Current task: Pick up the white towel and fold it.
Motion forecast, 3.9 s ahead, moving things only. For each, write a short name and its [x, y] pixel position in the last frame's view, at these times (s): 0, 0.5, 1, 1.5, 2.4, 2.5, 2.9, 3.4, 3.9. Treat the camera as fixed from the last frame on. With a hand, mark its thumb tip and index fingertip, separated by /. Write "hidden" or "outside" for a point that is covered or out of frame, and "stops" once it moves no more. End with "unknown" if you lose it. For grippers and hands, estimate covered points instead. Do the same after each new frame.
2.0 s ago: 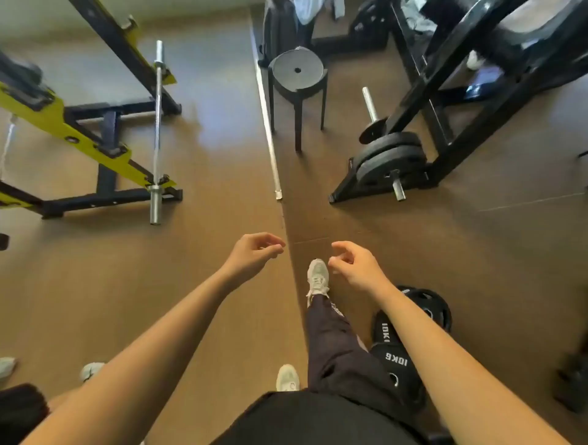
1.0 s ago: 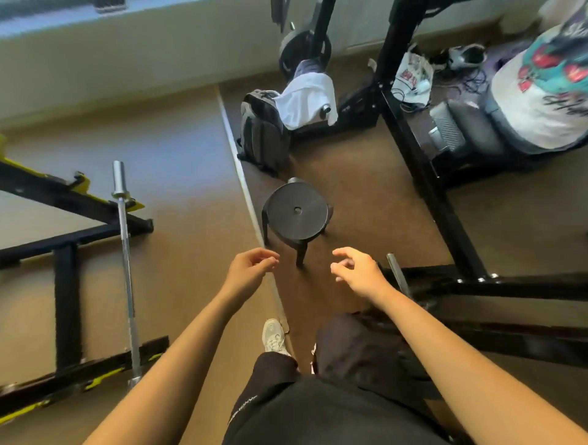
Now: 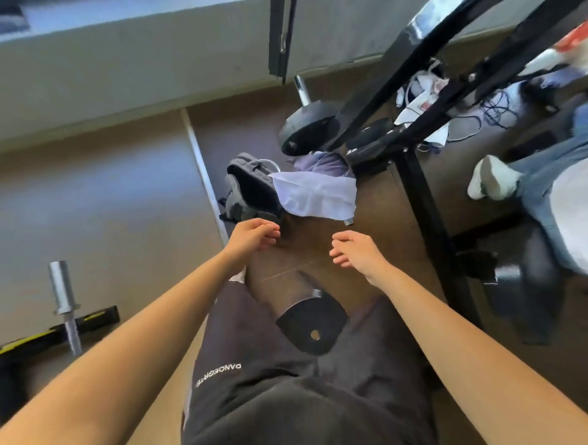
white towel: [315, 195] [321, 195] [332, 192] [329, 217] [287, 234] [285, 233] [290, 228] [295, 238] [294, 239]
left hand: [272, 226]/[278, 230] [312, 195]/[311, 186] [332, 198]/[327, 185] [303, 215]/[306, 218] [261, 236]/[253, 242] [258, 235]/[250, 239] [246, 239]/[249, 243] [299, 239]/[302, 240] [294, 247]/[302, 240]
right hand: [335, 240]/[333, 237] [342, 201]/[342, 185] [361, 186]/[358, 183] [344, 202]/[344, 203] [321, 229]/[323, 236] [322, 225]/[328, 235] [326, 219]/[326, 225] [308, 230]/[300, 228] [304, 244]/[298, 230]

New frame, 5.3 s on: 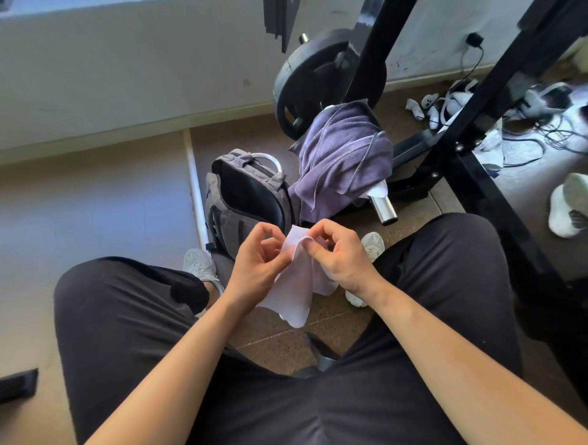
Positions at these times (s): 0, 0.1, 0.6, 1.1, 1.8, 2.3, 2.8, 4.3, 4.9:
white towel: [296, 278] [300, 277] [303, 276] [300, 278] [328, 243] [274, 236] [277, 248] [302, 270] [320, 228]
left hand: [295, 248]/[287, 242] [297, 249]/[299, 246] [295, 240]/[291, 245] [306, 257]/[295, 258] [251, 248]/[253, 254] [198, 193]/[202, 193] [205, 221]/[194, 215] [298, 276]/[300, 268] [271, 274]/[281, 282]
right hand: [302, 241]/[306, 243] [305, 238]/[309, 242] [305, 245]/[312, 247] [309, 237]/[306, 243] [383, 195]/[377, 204] [348, 234]/[349, 237] [348, 219]/[346, 226] [313, 245]/[311, 235] [362, 186]/[364, 181]

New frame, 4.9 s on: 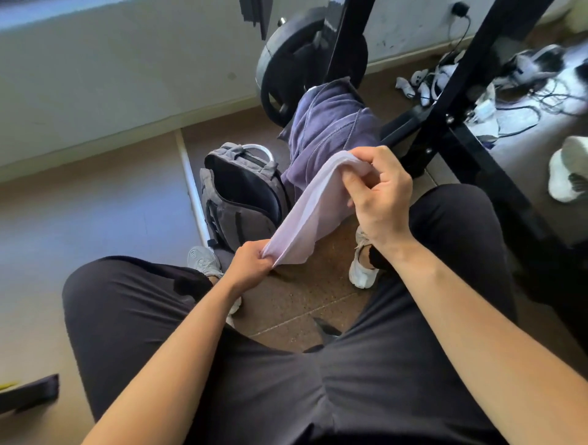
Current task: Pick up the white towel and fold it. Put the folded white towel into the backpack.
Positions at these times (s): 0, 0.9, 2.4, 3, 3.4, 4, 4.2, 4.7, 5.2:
white towel: [312, 209] [289, 232] [299, 240] [281, 215] [288, 228] [286, 225] [287, 238] [279, 252] [265, 203]
left hand: [270, 260]/[280, 266] [211, 204]/[242, 215] [265, 231]/[277, 216] [272, 226]/[273, 214] [272, 235]/[276, 220] [258, 232]/[262, 211] [246, 223]/[259, 229] [271, 248]/[274, 208] [248, 192]/[248, 167]
right hand: [347, 161]/[349, 157] [355, 186]/[362, 191] [298, 229]/[302, 213] [305, 237]/[308, 214] [306, 226]/[297, 221] [316, 222]/[298, 203] [323, 236]/[304, 234] [295, 278]/[272, 263] [270, 219]/[251, 190]

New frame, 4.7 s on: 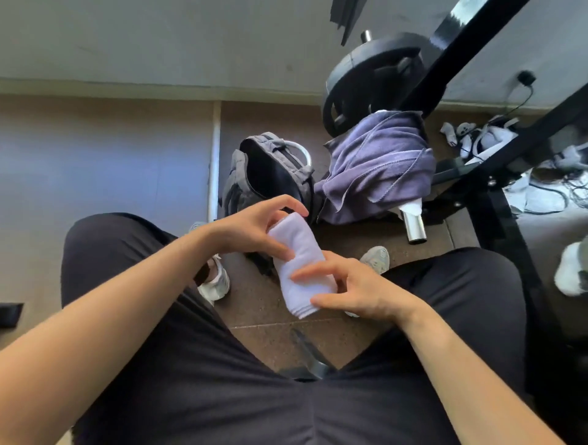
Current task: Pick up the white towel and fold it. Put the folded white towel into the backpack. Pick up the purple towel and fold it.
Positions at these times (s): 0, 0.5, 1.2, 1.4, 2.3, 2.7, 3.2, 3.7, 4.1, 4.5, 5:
white towel: [300, 264] [295, 208] [265, 179] [270, 199] [257, 210] [263, 205] [263, 205] hidden hidden hidden hidden
purple towel: [378, 166] [378, 166] [378, 166] [378, 166] [378, 166] [378, 166] [378, 166] [377, 167] [386, 129] [386, 143] [317, 69]
gray backpack: [269, 185] [269, 185] [264, 180] [266, 182] [270, 185] [268, 200] stops
left hand: [294, 258]/[307, 218] [282, 191]/[288, 166] [236, 202]/[227, 201] [230, 213]/[226, 209] [229, 201]/[239, 201] [256, 183]/[263, 184] [366, 190]/[363, 170] [371, 129]/[375, 132] [426, 77]/[424, 69] [403, 107]/[416, 109] outside
right hand: [311, 297]/[292, 275] [296, 226]/[285, 190] [275, 192]/[259, 177] [280, 209]/[266, 198] [262, 209]/[251, 199] [299, 185]/[291, 178] [388, 179]/[402, 148] [393, 178]/[415, 149] [438, 145]/[441, 141] [413, 158]/[447, 152] [409, 172]/[419, 154]

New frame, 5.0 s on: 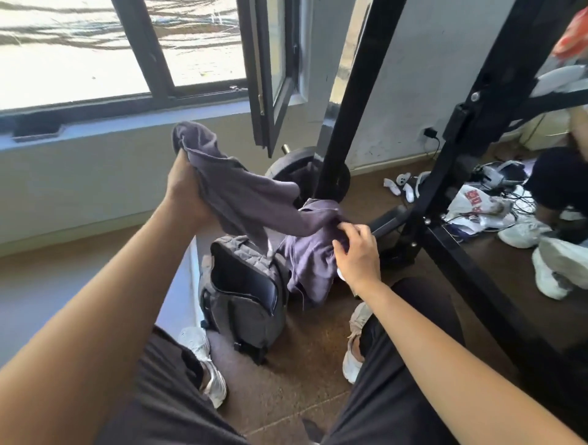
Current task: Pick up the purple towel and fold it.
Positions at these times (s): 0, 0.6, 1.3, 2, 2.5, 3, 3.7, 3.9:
purple towel: [241, 191] [246, 288] [300, 340] [280, 306] [290, 326] [286, 306] [260, 316] [249, 306]
left hand: [197, 141]/[222, 149] [231, 257]/[244, 251] [265, 313]/[278, 336] [212, 278]/[244, 279] [247, 312]/[258, 305] [222, 304]/[230, 297] [178, 277]/[181, 272] [170, 281]/[167, 274]
right hand: [337, 241]/[340, 226] [252, 315]/[244, 285] [299, 293]/[279, 311] [321, 275]/[309, 275] [316, 277]/[296, 280] [337, 265]/[325, 266] [311, 293]/[302, 281] [313, 277]/[307, 269]

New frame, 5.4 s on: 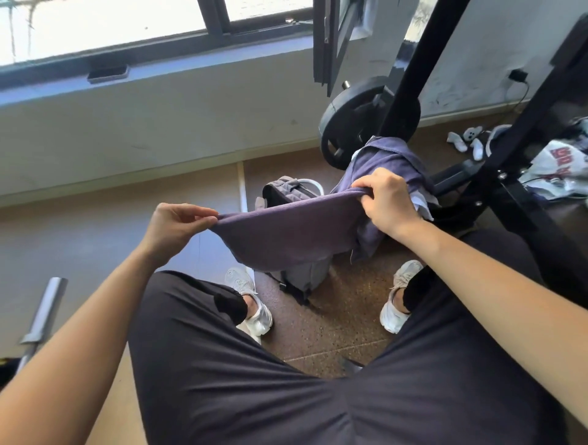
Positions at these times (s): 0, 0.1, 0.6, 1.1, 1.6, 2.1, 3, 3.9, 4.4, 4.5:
purple towel: [299, 231] [299, 231] [301, 227] [310, 226] [351, 232] [339, 246] [317, 259] [312, 276] [328, 259] [330, 257]
left hand: [215, 221]/[216, 213] [214, 221]/[214, 215] [211, 223]/[213, 212] [217, 246]/[217, 236] [300, 235]/[294, 215] [294, 246]/[299, 249] [262, 227]/[252, 244] [322, 259]/[319, 268] [297, 264]/[288, 234] [309, 272]/[303, 237]
right hand: [365, 194]/[354, 186] [368, 191]/[356, 184] [370, 185]/[365, 182] [368, 177]/[364, 175] [344, 191]/[342, 194] [339, 190]/[338, 191] [371, 223]/[381, 243] [316, 282]/[311, 258] [345, 245]/[333, 243] [351, 245]/[337, 243]

